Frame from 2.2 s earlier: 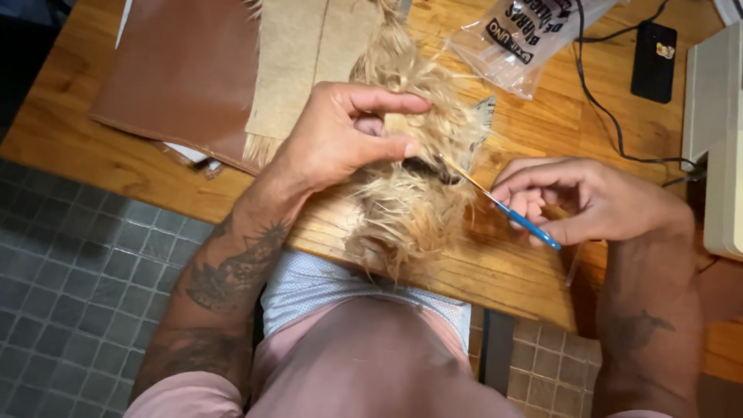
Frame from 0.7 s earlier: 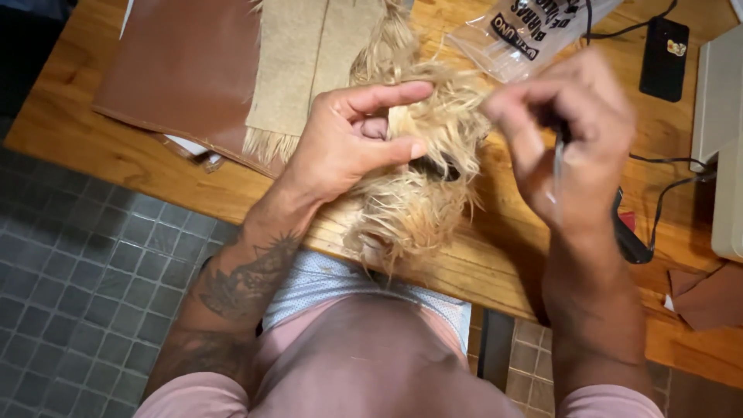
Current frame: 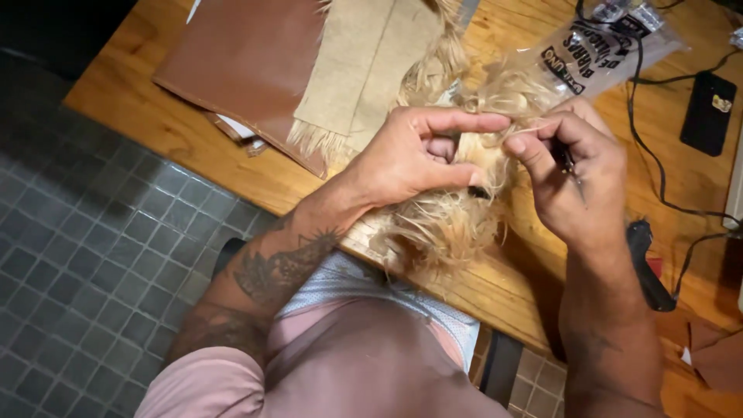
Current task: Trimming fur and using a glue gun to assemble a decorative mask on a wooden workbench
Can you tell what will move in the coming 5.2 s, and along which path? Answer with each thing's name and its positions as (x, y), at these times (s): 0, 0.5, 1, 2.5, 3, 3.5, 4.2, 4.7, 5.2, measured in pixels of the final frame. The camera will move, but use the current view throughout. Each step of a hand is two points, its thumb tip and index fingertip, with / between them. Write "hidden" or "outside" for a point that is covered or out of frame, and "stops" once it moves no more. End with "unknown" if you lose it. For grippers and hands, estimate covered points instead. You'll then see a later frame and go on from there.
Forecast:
blue-handled scissors: (569, 165) (543, 180) (537, 174) (525, 180) (564, 143) (570, 139) (586, 144) (598, 157) (613, 162)
shaggy blond faux fur patch: (493, 137) (479, 138) (476, 141) (484, 129) (494, 123) (489, 130) (502, 132) (506, 137) (503, 147)
left hand: (483, 180)/(504, 126) (487, 170)/(494, 124) (471, 182)/(488, 131) (476, 181)/(490, 119) (473, 173)/(489, 104) (477, 152)/(481, 102) (500, 122)/(489, 108) (510, 130)/(512, 83) (508, 145)/(497, 138)
right hand: (510, 137)/(518, 142) (497, 148)/(501, 156) (496, 140)/(504, 146) (467, 164)/(487, 164) (509, 119)/(517, 127) (508, 114)/(509, 128) (524, 138)/(505, 110) (526, 131)/(563, 106) (544, 117)/(542, 131)

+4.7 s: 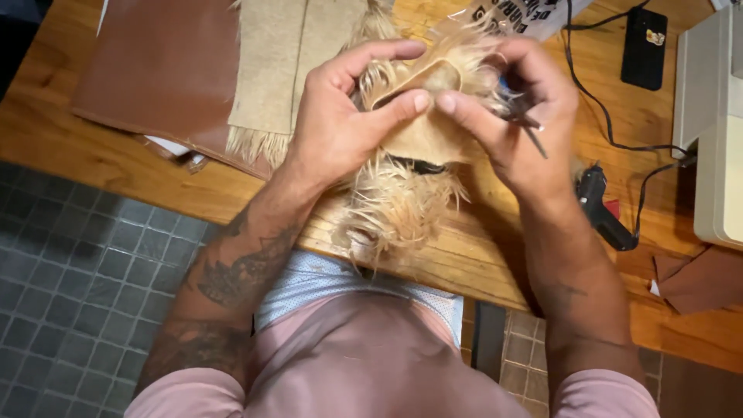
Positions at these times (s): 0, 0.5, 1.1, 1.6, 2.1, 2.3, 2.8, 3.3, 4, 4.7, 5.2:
blue-handled scissors: (519, 111) (532, 113) (543, 111) (494, 113) (494, 51) (469, 59) (461, 186) (459, 191) (508, 88) (535, 76) (541, 76)
shaggy blond faux fur patch: (427, 107) (426, 118) (427, 119) (374, 93) (369, 93) (369, 87) (405, 113) (398, 112) (407, 93) (420, 92) (416, 105)
left hand: (429, 99)/(420, 49) (428, 115)/(419, 110) (423, 122)/(423, 117) (377, 75)/(372, 45) (371, 75)/(362, 68) (360, 86)/(356, 68) (388, 110)/(391, 108) (368, 109)/(383, 103) (391, 105)/(379, 82) (430, 85)/(424, 79) (431, 71)/(433, 65)
right hand: (444, 98)/(476, 65) (458, 80)/(461, 94) (468, 77)/(467, 91) (497, 144)/(485, 66) (501, 56)/(478, 56) (501, 62)/(453, 79) (431, 132)/(422, 130) (437, 134)/(428, 139) (426, 96)/(426, 96) (451, 80)/(458, 68) (472, 56)/(466, 50)

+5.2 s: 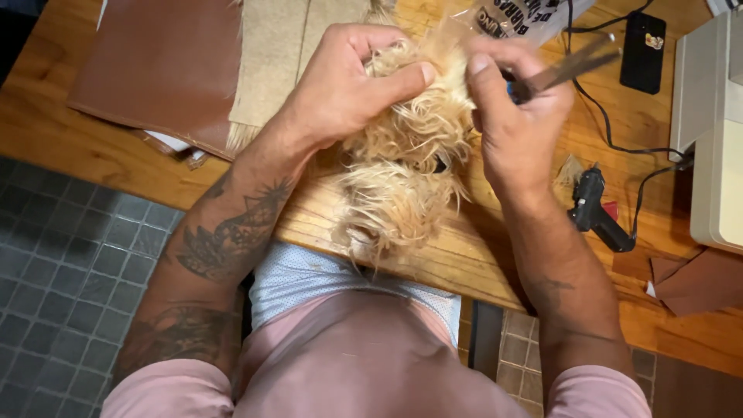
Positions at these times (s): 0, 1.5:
blue-handled scissors: (546, 78) (559, 58)
left hand: (436, 71)/(438, 65) (418, 67)/(410, 87)
right hand: (478, 57)/(471, 51) (517, 29)/(496, 28)

